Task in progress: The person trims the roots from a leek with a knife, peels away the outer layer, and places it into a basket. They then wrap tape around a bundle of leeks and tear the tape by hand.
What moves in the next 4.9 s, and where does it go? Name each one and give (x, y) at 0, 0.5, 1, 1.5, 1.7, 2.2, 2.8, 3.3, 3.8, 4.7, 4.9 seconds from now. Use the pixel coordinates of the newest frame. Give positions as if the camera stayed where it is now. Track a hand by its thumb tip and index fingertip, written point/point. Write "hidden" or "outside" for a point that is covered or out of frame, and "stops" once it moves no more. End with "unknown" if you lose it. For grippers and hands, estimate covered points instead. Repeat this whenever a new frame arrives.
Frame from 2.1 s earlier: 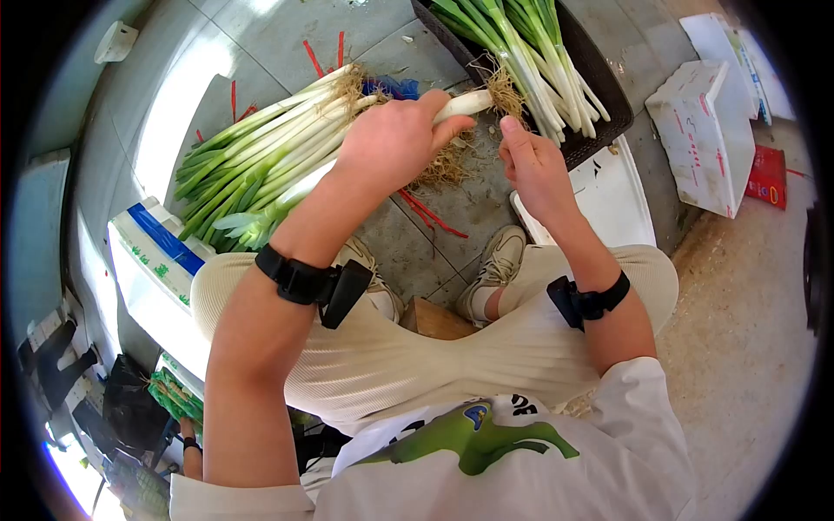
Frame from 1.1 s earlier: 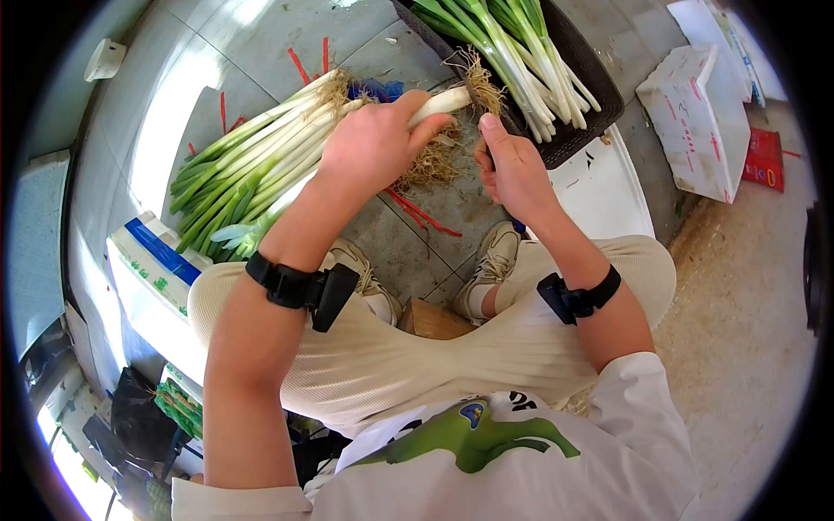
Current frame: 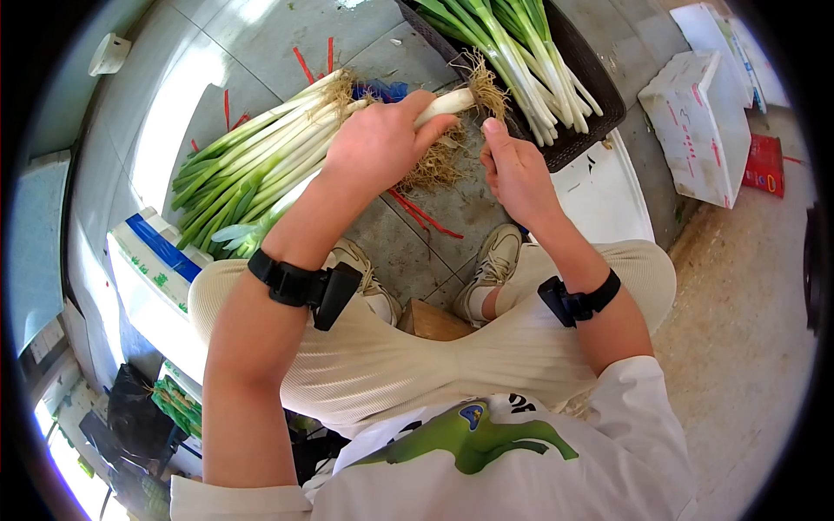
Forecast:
blue-handled knife: (486, 122) (484, 122) (476, 121) (497, 198) (505, 208) (524, 133) (534, 118) (572, 120) (573, 122) (508, 137) (500, 138)
leek: (341, 156) (343, 152) (352, 152) (390, 147) (383, 129) (392, 138) (391, 135) (398, 117) (391, 125) (243, 180) (245, 182)
left hand: (452, 119)/(418, 111) (450, 118)/(420, 108) (449, 121)/(429, 99) (473, 131)/(458, 101) (442, 118)/(422, 95) (435, 135)/(414, 127) (397, 148)/(390, 115) (407, 127)/(400, 103) (416, 132)/(399, 115) (267, 168)/(257, 161) (264, 165)/(251, 161)
right hand: (489, 118)/(492, 164) (486, 118)/(491, 170) (483, 120)/(485, 173) (482, 111)/(469, 157) (475, 110)/(465, 150) (490, 138)/(477, 123) (482, 131)/(478, 106) (518, 106)/(534, 121) (531, 98)/(543, 123) (472, 137)/(469, 151) (464, 142)/(462, 151)

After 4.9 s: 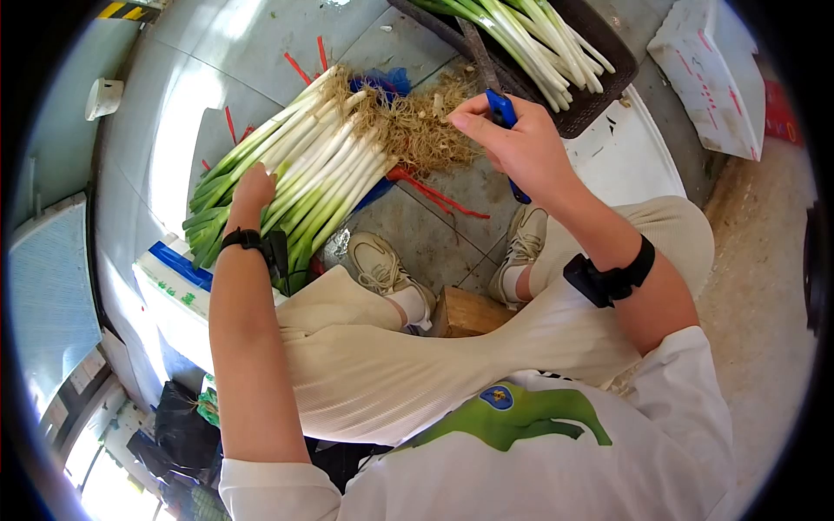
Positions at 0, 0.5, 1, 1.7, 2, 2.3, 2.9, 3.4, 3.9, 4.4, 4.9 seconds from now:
blue-handled knife: (499, 106) (492, 106) (489, 109) (489, 103) (493, 98) (500, 94) (571, 114) (549, 111) (559, 71) (518, 96) (483, 96)
leek: (258, 193) (274, 188) (289, 185) (295, 167) hidden hidden hidden hidden hidden hidden hidden
leek: hidden hidden hidden (279, 145) (279, 132) (275, 104) (383, 68) (400, 104) (382, 98) (363, 146) (342, 147)
left hand: (274, 173)/(261, 171) (293, 191)/(276, 181) (312, 192)/(294, 185) (314, 142)/(303, 132) (303, 125)/(295, 116) (310, 74)/(286, 75) (415, 33)/(429, 43) (431, 77)/(425, 103) (437, 89)/(403, 84) (406, 109)/(403, 106) (405, 111)/(393, 116)
right hand: (459, 117)/(461, 126) (456, 118)/(457, 126) (451, 121)/(455, 127) (455, 116)/(459, 120) (456, 108)/(460, 113) (464, 102)/(465, 107) (587, 123)/(555, 128) (558, 119)/(543, 122) (570, 76)/(555, 95) (524, 100)/(514, 122) (492, 99)/(497, 130)

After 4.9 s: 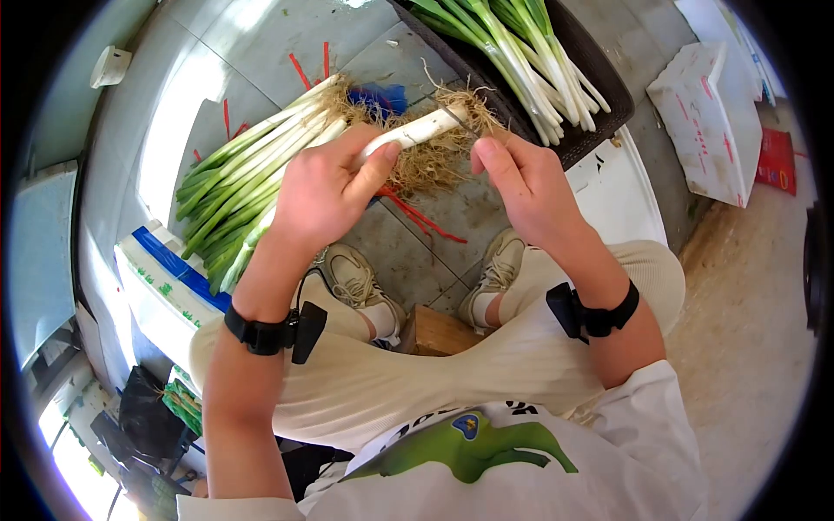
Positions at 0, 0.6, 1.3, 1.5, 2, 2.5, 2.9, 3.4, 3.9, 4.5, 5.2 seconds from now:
blue-handled knife: (474, 135) (463, 142) (470, 140) (467, 141) (463, 140) (469, 146) (479, 148) (490, 146) (499, 145) (529, 164) (558, 165)
leek: (332, 169) (319, 179) (335, 176) (339, 176) (336, 185) (340, 186) (344, 184) (384, 194) (367, 181) (353, 168) (354, 125)
left hand: (397, 142)/(384, 143) (382, 157)/(366, 145) (423, 144)/(407, 127) (432, 148)/(414, 132) (438, 151)/(420, 140) (434, 159)/(410, 147) (439, 164)/(413, 152) (482, 210)/(474, 184) (452, 182)/(424, 148) (394, 161)/(389, 152) (412, 117)/(402, 86)
right hand: (482, 140)/(483, 169) (476, 138)/(468, 182) (471, 140)/(482, 175) (472, 142)/(479, 174) (468, 147)/(477, 178) (471, 149)/(480, 184) (479, 147)/(490, 188) (458, 152)/(465, 174) (468, 143)/(472, 166) (470, 177)/(456, 159) (493, 161)/(480, 149)

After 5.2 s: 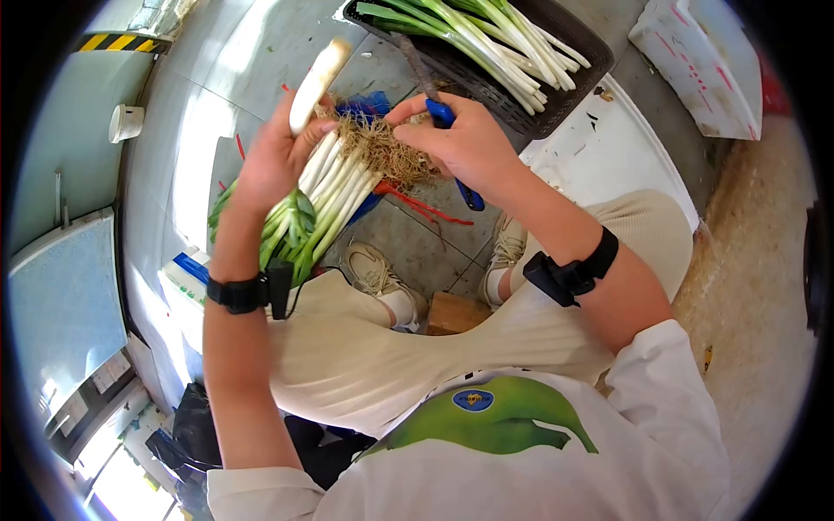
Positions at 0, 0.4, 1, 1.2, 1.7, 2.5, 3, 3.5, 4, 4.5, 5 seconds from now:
blue-handled knife: (440, 115) (434, 118) (405, 118) (410, 99) (744, 149) (631, 255) (637, 248) hidden hidden hidden hidden
leek: hidden hidden hidden hidden (283, 201) (261, 191) (255, 145) (273, 158) (291, 177) (299, 181) (293, 176)
leek: (294, 137) (256, 132) (284, 191) (289, 189) (287, 206) (249, 197) (263, 150) (279, 165) (295, 183) (299, 188) (293, 182)
left hand: (333, 118)/(326, 97) (290, 118)/(285, 104) (312, 167)/(298, 163) (315, 175)/(303, 163) (316, 179)/(306, 166) (274, 156)/(275, 150) (277, 136)/(282, 126) (306, 138)/(307, 129) (336, 156)/(334, 149) (338, 180)/(333, 156) (341, 174)/(332, 154)
right hand: (400, 132)/(395, 126) (408, 133)/(405, 130) (401, 130)/(402, 129) (410, 110)/(410, 104) (745, 104)/(728, 82) (625, 259)/(637, 254) (607, 223)/(615, 216) (609, 224)/(614, 224) (632, 248)/(635, 250) (627, 272)/(630, 265) (638, 296)/(643, 288)

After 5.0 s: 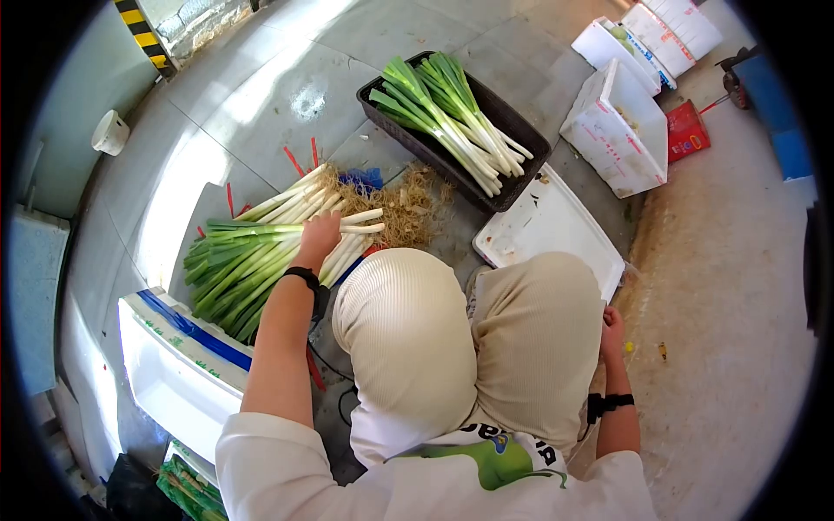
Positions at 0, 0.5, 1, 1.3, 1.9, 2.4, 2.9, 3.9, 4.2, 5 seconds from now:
roll of tape: hidden hidden (510, 169) (436, 184) (430, 202) (424, 215) (417, 224) (410, 186) (414, 187) (423, 189)
left hand: (339, 234)/(334, 214) (327, 214)/(331, 204) (325, 224)/(337, 208) (336, 237)/(335, 218) (340, 234)/(339, 209) (407, 209)/(406, 190) (397, 215)/(399, 193) (406, 176)/(416, 179) (410, 177)/(417, 175) (416, 190)/(411, 179)
right hand: (595, 312)/(597, 307) (605, 303)/(607, 297) (514, 170)/(512, 164) (439, 185)/(434, 178) (438, 203)/(435, 195) (433, 205)/(427, 194) (419, 217)/(417, 205) (425, 175)/(420, 156) (428, 171)/(425, 158) (425, 166)/(428, 159)

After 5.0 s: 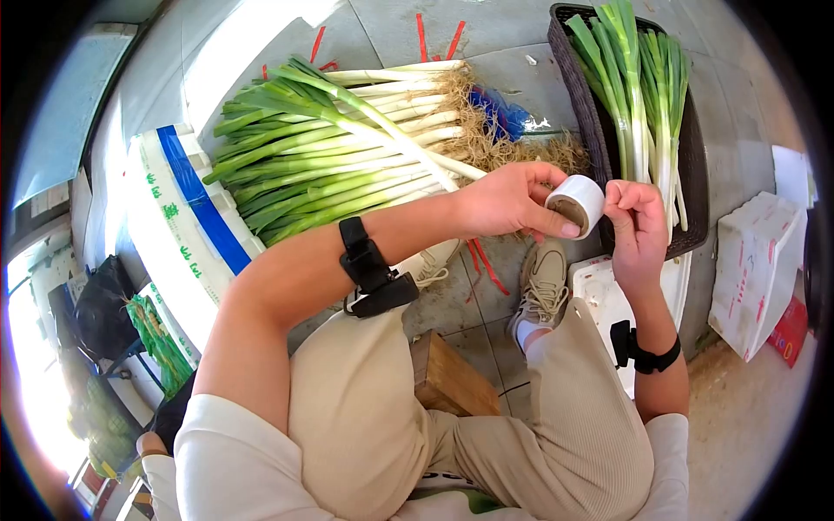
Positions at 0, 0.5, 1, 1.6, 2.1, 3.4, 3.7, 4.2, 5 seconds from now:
roll of tape: (575, 206) (569, 180) (570, 156) (572, 166) (573, 165) (584, 180) (573, 164) (573, 173) (567, 151)
left hand: (572, 229)/(573, 194) (574, 188)/(576, 181) (570, 155)/(585, 161) (581, 173)/(586, 165) (583, 178)/(590, 165) (586, 214)/(578, 155) (574, 195)/(576, 141) (582, 201)/(579, 153) (575, 176)/(570, 136)
right hand: (607, 200)/(620, 198) (604, 223)/(612, 219) (583, 246)/(587, 244) (597, 241)/(598, 243) (624, 227)/(621, 193) (633, 189)/(599, 170) (612, 189)/(606, 165) (614, 188)/(622, 164) (618, 189)/(631, 153)

